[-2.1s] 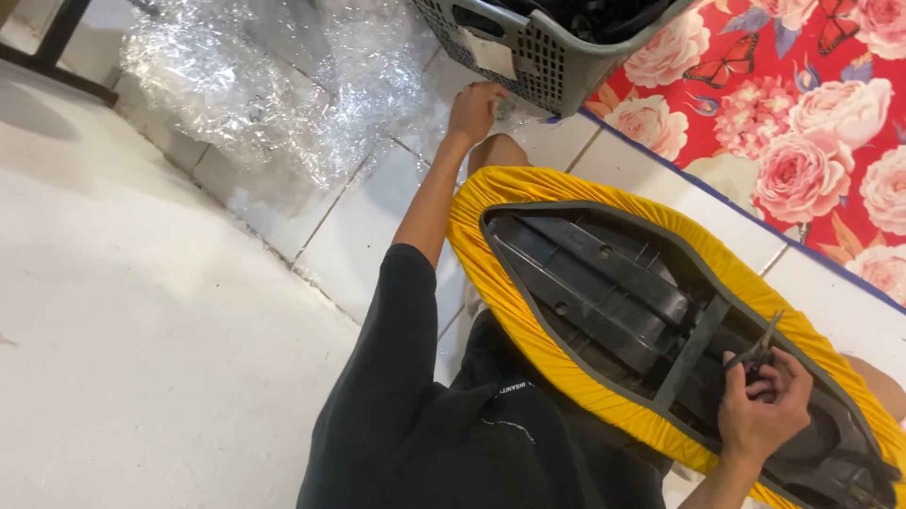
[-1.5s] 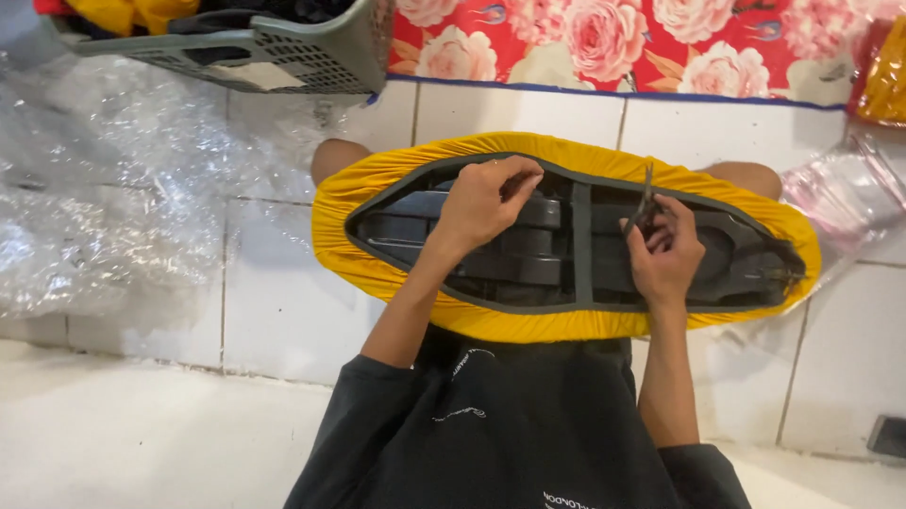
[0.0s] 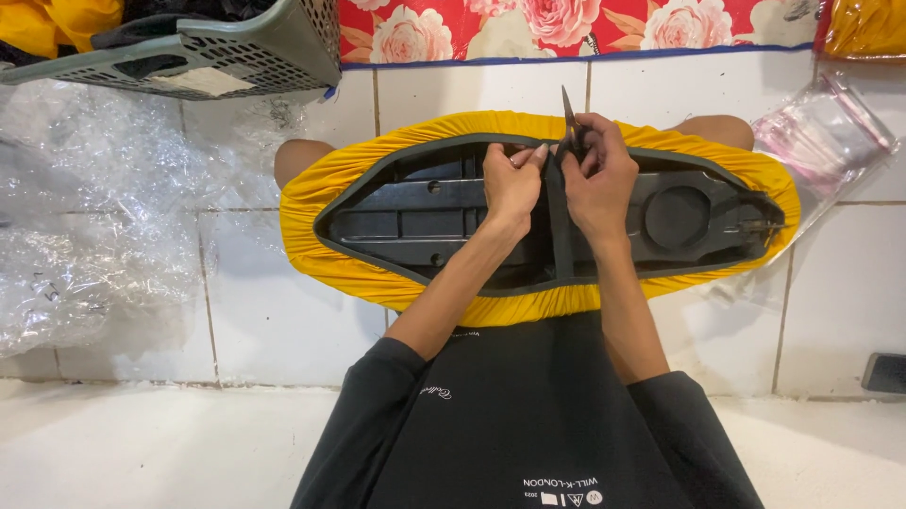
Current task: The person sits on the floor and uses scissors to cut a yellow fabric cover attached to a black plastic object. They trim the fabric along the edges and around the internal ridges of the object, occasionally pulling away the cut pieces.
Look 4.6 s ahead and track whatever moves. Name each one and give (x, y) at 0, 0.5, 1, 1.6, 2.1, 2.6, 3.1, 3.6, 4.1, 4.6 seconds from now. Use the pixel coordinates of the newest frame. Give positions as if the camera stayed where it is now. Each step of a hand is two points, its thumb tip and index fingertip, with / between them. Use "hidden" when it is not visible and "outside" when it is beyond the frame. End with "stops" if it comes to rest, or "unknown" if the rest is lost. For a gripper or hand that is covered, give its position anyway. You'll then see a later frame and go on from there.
black-handled scissors: (573, 131) (591, 128) (575, 174) (573, 176) (587, 174) (586, 181) (586, 184) (577, 187) (578, 188) (573, 183)
left hand: (544, 149)/(523, 143) (541, 152)/(521, 144) (541, 152)/(522, 144) (541, 149)/(522, 144) (540, 149)/(522, 144) (542, 150)/(551, 136) (541, 149)/(547, 144) (541, 144)/(550, 148) (546, 134)/(545, 137) (545, 134)/(543, 139)
right hand: (564, 148)/(580, 120) (574, 139)/(586, 112) (591, 180)/(554, 180) (584, 180)/(552, 187) (590, 180)/(568, 177) (572, 196)/(592, 174) (573, 198)/(588, 176) (568, 211)/(585, 181) (574, 212)/(588, 187) (571, 208)/(581, 183)

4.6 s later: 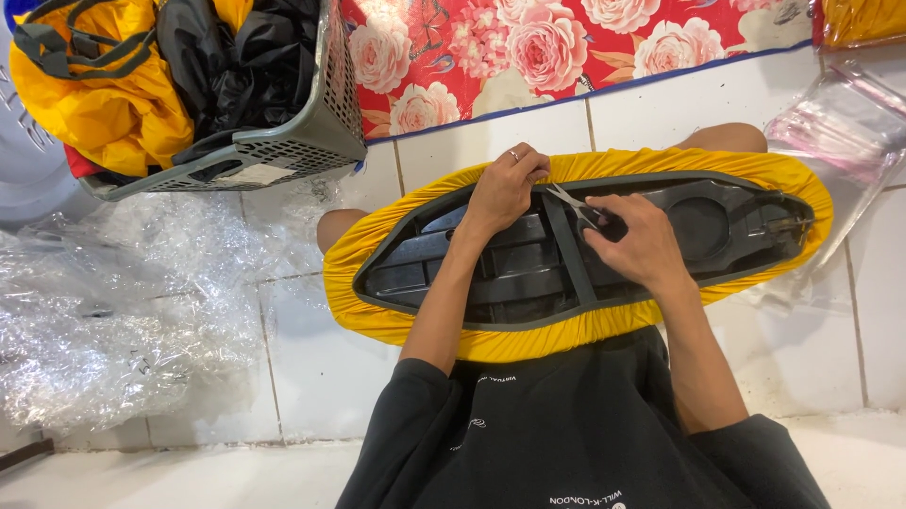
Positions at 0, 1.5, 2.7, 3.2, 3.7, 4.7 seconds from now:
black-handled scissors: (580, 208) (581, 214) (621, 199) (624, 200) (624, 201) (614, 204)
left hand: (546, 168)/(546, 173) (534, 152)/(541, 144) (419, 145)/(414, 150) (289, 196)/(296, 197) (290, 196)/(298, 206) (560, 197)/(559, 186)
right hand: (583, 231)/(588, 207) (577, 241)/(590, 216) (613, 214)/(628, 194) (614, 210)/(629, 194) (613, 214)/(629, 196) (604, 223)/(623, 201)

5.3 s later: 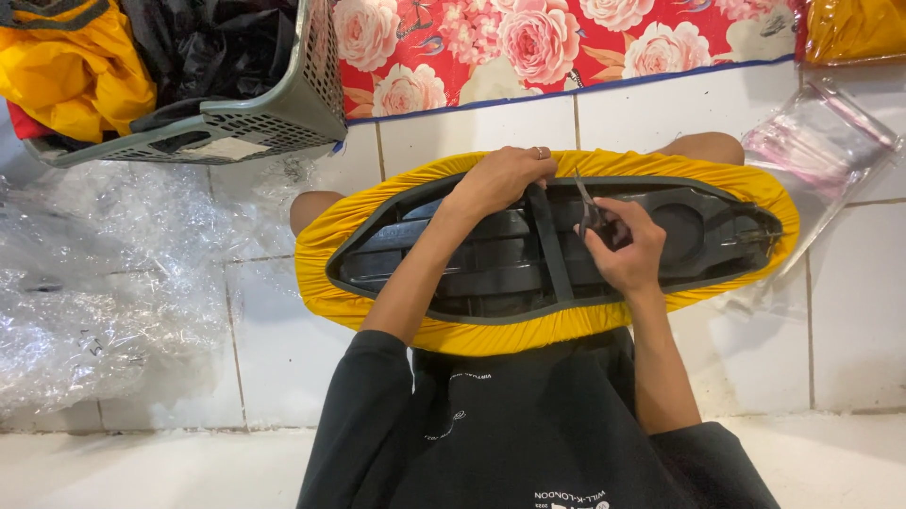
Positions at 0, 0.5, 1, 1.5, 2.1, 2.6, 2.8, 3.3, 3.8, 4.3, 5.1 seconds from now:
black-handled scissors: (589, 208) (571, 217) (568, 216) (566, 216) (580, 212) (570, 213) (574, 214) (603, 207) (601, 204) (598, 205) (573, 213)
left hand: (541, 178)/(547, 174) (546, 183)/(541, 180) (532, 189)/(533, 185) (532, 190)/(533, 182) (538, 177)/(543, 176) (543, 173)/(545, 175) (535, 168)/(541, 169) (546, 187)/(542, 190) (542, 185)/(559, 171) (537, 170)/(543, 173) (529, 159)/(535, 160)
right hand: (580, 227)/(594, 204) (566, 243)/(580, 218) (563, 244)/(577, 218) (564, 243)/(577, 219) (575, 237)/(587, 212) (564, 240)/(579, 215) (569, 238)/(583, 214) (590, 221)/(607, 202) (589, 221)/(606, 202) (588, 220)/(605, 200) (576, 235)/(582, 209)

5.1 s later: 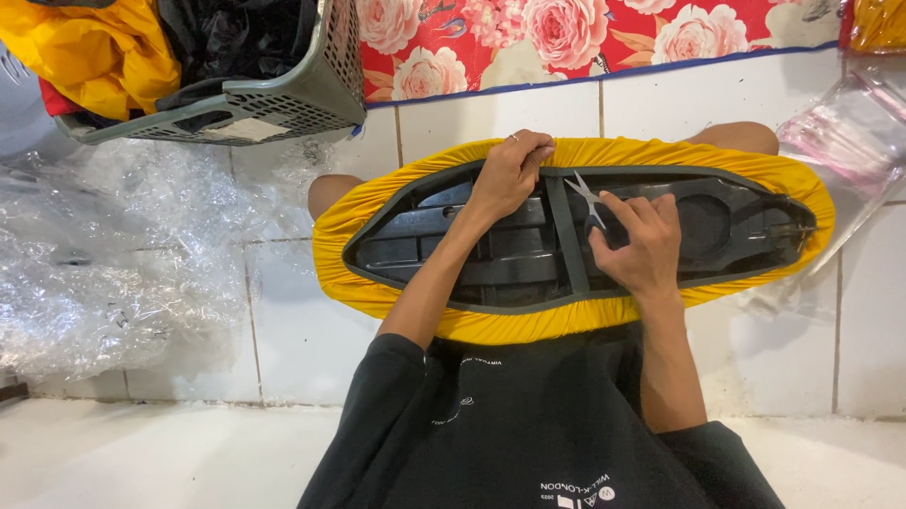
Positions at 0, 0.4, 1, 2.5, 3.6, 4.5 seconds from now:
black-handled scissors: (592, 202) (590, 201) (591, 197) (593, 192) (583, 181) (583, 189)
left hand: (549, 145)/(554, 147) (560, 158)/(563, 158) (541, 183)/(558, 169) (544, 158)/(554, 155) stops
right hand: (594, 225)/(602, 199) (594, 226)/(600, 198) (593, 223)/(602, 193) (593, 219)/(599, 193) (585, 211)/(591, 180) (588, 211)/(587, 184)

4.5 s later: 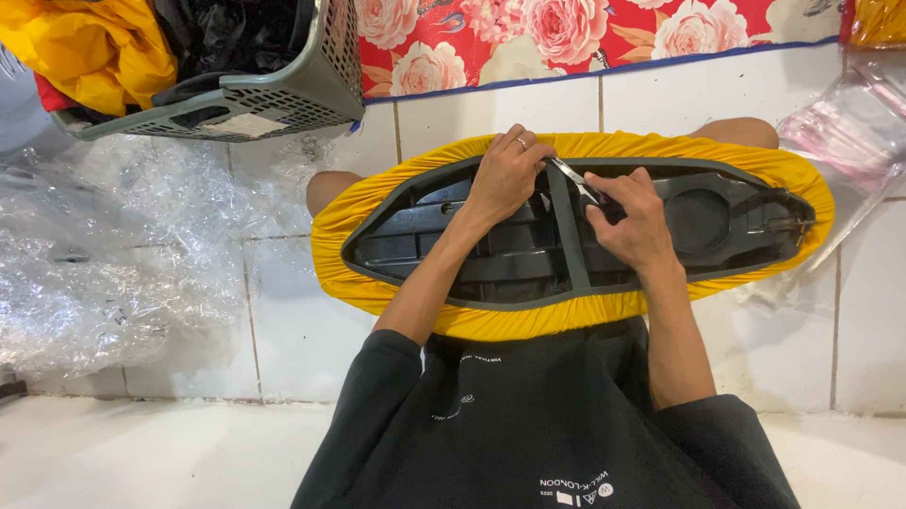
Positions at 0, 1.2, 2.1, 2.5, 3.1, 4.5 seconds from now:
left hand: (544, 160)/(551, 155) (544, 185)/(563, 155) (578, 129)/(573, 129) (577, 162)/(572, 160) (586, 147)/(579, 142) (293, 144)/(291, 153)

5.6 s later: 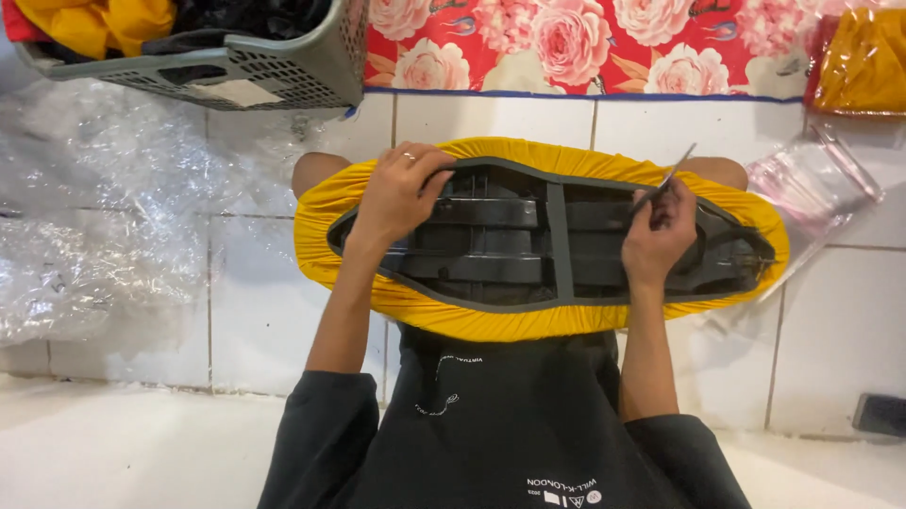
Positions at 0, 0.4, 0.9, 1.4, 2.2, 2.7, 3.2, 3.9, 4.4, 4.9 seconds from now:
black-handled scissors: (662, 188) (640, 189) (639, 188) (635, 189) (632, 188) (634, 188) (630, 183) (626, 187) (573, 217) (622, 228)
left hand: (450, 174)/(454, 163) (571, 187)/(565, 177) (566, 167)/(564, 172) (555, 145)/(552, 170) (539, 196)/(534, 204) (487, 170)/(478, 169) (268, 133)/(268, 139) (259, 152)/(276, 117) (395, 198)/(387, 170) (518, 202)/(516, 186)
right hand: (646, 190)/(667, 177) (620, 197)/(644, 184) (618, 197)/(640, 184) (614, 198)/(636, 184) (613, 198)/(635, 184) (614, 198)/(636, 185) (617, 190)/(632, 181) (614, 195)/(628, 184) (587, 231)/(579, 207) (626, 252)/(627, 233)

